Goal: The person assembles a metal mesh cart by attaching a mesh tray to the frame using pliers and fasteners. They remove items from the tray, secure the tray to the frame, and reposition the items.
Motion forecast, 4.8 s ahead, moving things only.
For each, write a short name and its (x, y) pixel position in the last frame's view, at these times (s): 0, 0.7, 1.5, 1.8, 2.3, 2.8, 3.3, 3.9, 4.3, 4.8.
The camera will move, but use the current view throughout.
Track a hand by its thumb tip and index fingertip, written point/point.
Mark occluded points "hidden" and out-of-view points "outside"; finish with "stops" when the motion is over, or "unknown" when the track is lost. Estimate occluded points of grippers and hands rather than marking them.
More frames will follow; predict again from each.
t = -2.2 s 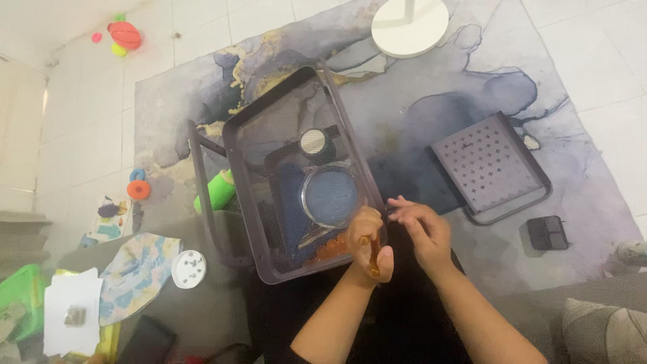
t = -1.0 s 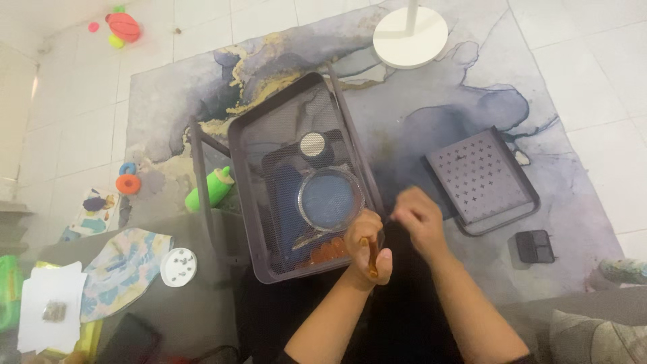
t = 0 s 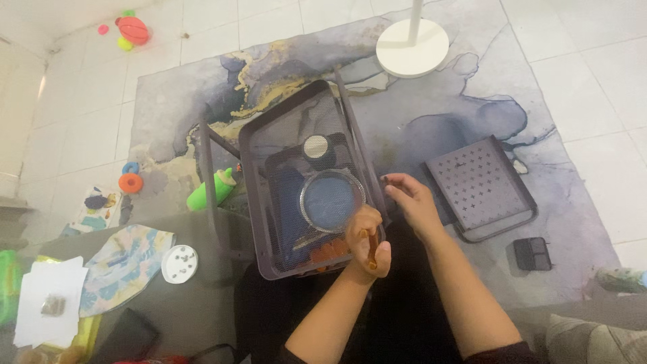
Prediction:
grey metal mesh tray: (306, 180) (307, 185) (307, 185) (306, 183) (310, 186) (311, 188) (313, 198) (316, 211) stops
orange-handled pliers: (372, 249) (375, 246) (372, 244) (372, 243) (373, 240) (371, 237) (369, 231) (369, 217) (361, 216) (287, 241)
black hex key: (384, 180) (398, 225) (390, 214) (403, 227) (394, 204) (389, 213) (402, 232) (397, 229) (400, 228) (393, 220)
left hand: (384, 242)/(374, 231) (387, 240)/(378, 230) (384, 238)/(373, 229) (383, 237)/(373, 229) (383, 236)/(373, 226) (379, 234)/(370, 225) (376, 229)/(367, 221) (366, 205)/(357, 201) (354, 198)/(346, 191) (252, 241)/(262, 235)
right hand: (391, 191)/(386, 183) (402, 238)/(401, 220) (400, 215)/(402, 215) (406, 243)/(412, 226) (401, 206)/(397, 198) (405, 207)/(396, 204) (416, 236)/(409, 239) (413, 230)/(404, 231) (417, 228)/(408, 230) (425, 224)/(420, 225)

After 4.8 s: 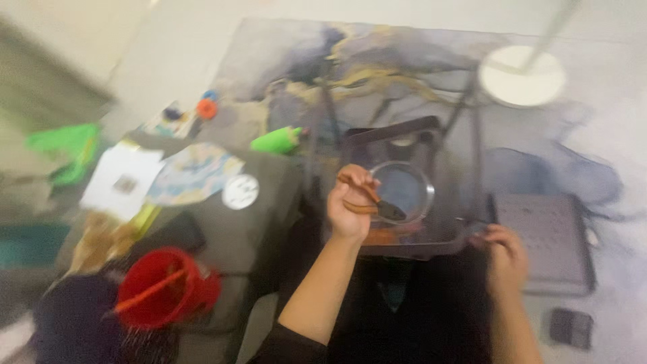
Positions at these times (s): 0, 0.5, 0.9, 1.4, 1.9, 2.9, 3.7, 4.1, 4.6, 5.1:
grey metal mesh tray: (396, 192) (396, 192) (396, 192) (410, 185) (409, 192) (394, 156) (407, 185) (407, 183) (428, 168) (419, 166)
orange-handled pliers: (372, 200) (233, 245) stops
black hex key: (475, 222) (479, 222) (481, 221) (497, 224) (513, 220) (513, 220) hidden hidden hidden hidden
left hand: (344, 186)/(353, 186) (224, 214)/(223, 218) (242, 209)/(220, 207) (458, 221)/(454, 208) (344, 245)/(354, 277) (456, 226)/(456, 213) (460, 214)/(456, 211) (460, 208)/(461, 205) (481, 185)/(494, 174) (467, 185)/(477, 175)
right hand: (493, 244)/(488, 242) (496, 234)/(491, 237) (504, 240)/(504, 235) (497, 242)/(508, 229) (436, 254)/(430, 242) (426, 246)/(431, 240) (457, 255)/(460, 253) (589, 220)/(590, 214) (441, 219)/(442, 220) (438, 232)/(438, 234)

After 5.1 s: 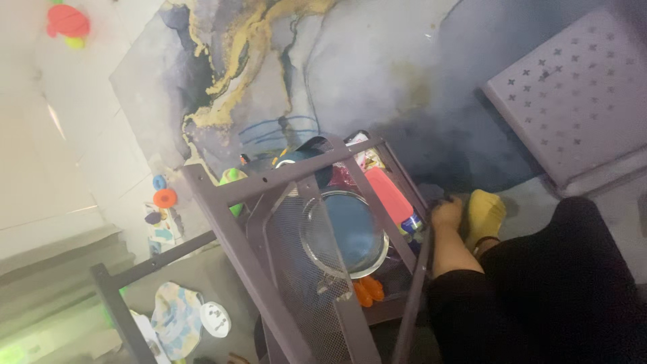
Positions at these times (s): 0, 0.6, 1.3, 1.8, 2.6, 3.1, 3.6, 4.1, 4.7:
grey metal mesh tray: (301, 278) (299, 263) (294, 291) outside outside outside outside outside outside
left hand: (354, 348)/(355, 330) (348, 351)/(350, 335) (356, 361)/(357, 348) outside outside outside outside outside outside
right hand: (435, 194)/(439, 190) (437, 196)/(444, 186) (435, 145)/(436, 143) (482, 336)/(481, 312) outside outside outside outside outside

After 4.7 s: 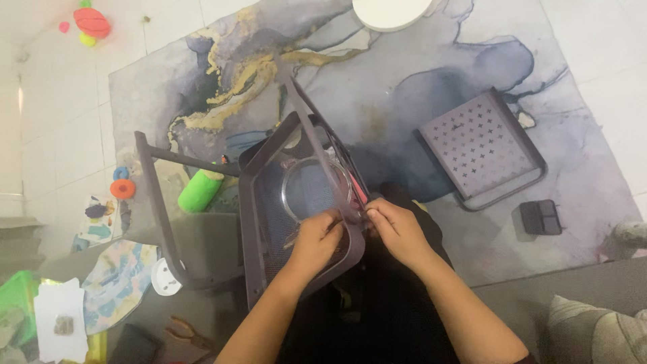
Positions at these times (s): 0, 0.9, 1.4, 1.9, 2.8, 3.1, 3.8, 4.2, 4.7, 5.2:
black hex key: (365, 212) (364, 210) (363, 210) (360, 204) hidden hidden (360, 206) (367, 218) (372, 212) (363, 193)
right hand: (371, 212)/(366, 217) (369, 213)/(370, 216) (370, 212)/(367, 207) (369, 212)/(365, 206) (377, 203)/(367, 196) (377, 198)/(369, 197) (372, 213)/(365, 208) (371, 219)/(369, 212) (380, 215)/(373, 206) (370, 191)/(357, 179)

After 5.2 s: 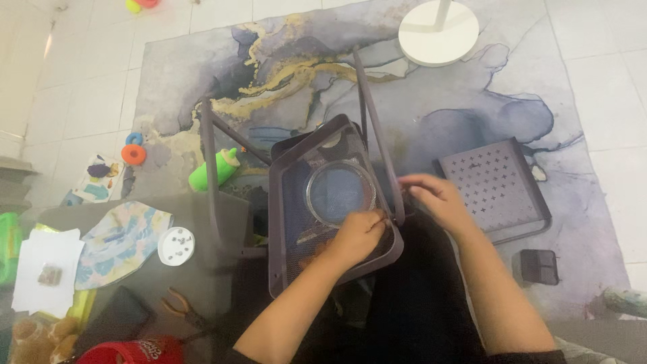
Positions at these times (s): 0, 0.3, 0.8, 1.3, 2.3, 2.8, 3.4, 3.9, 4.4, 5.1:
grey metal mesh tray: (330, 207) (330, 207) (330, 205) (334, 206) (336, 211) (335, 210) (335, 210) (335, 210) (347, 216) (360, 202)
black hex key: (403, 192) (408, 205) (413, 217) (409, 187) (430, 226) (434, 223) (461, 251) (326, 318) hidden hidden
small silver bolt: hidden hidden hidden hidden hidden (406, 214) (411, 243) (307, 291) (236, 263) (180, 241)
left hand: (386, 223)/(390, 220) (385, 222)/(389, 221) (385, 222)/(385, 223) (378, 223)/(376, 229) (378, 233)/(385, 239) (380, 232)/(384, 241) (377, 258)/(384, 254) (302, 278)/(319, 287) (208, 264)/(208, 257) (175, 246)/(177, 238)
right hand: (410, 192)/(400, 178) (420, 211)/(413, 202) (419, 238)/(422, 228) (414, 184)/(408, 177) (412, 231)/(416, 224) (411, 220)/(421, 220) (421, 247)/(437, 248) (311, 304)/(317, 305) (286, 316)/(296, 311) (342, 286)/(346, 288)

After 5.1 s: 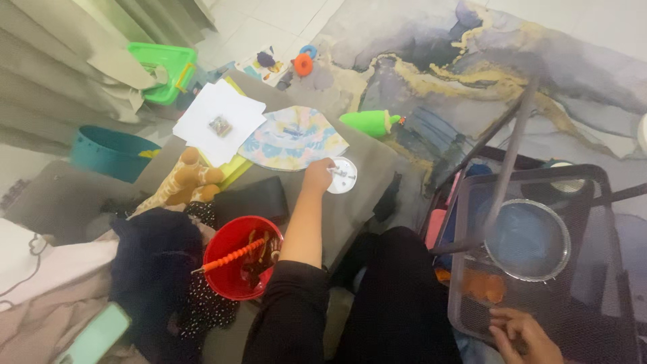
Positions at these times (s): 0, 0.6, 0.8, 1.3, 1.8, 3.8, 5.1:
grey metal mesh tray: (536, 258) (536, 265) (542, 273) (520, 264) (522, 256) outside outside
left hand: (328, 172)/(333, 166) (337, 164)/(334, 154) (430, 271)/(423, 254) (452, 295)/(472, 296) (452, 279)/(470, 284) unknown
right hand: (497, 328)/(508, 335) (499, 318)/(489, 307) (491, 322)/(486, 307) (554, 350)/(593, 342) (587, 361)/(616, 355) (615, 349)/(597, 343) (521, 269)/(514, 266)

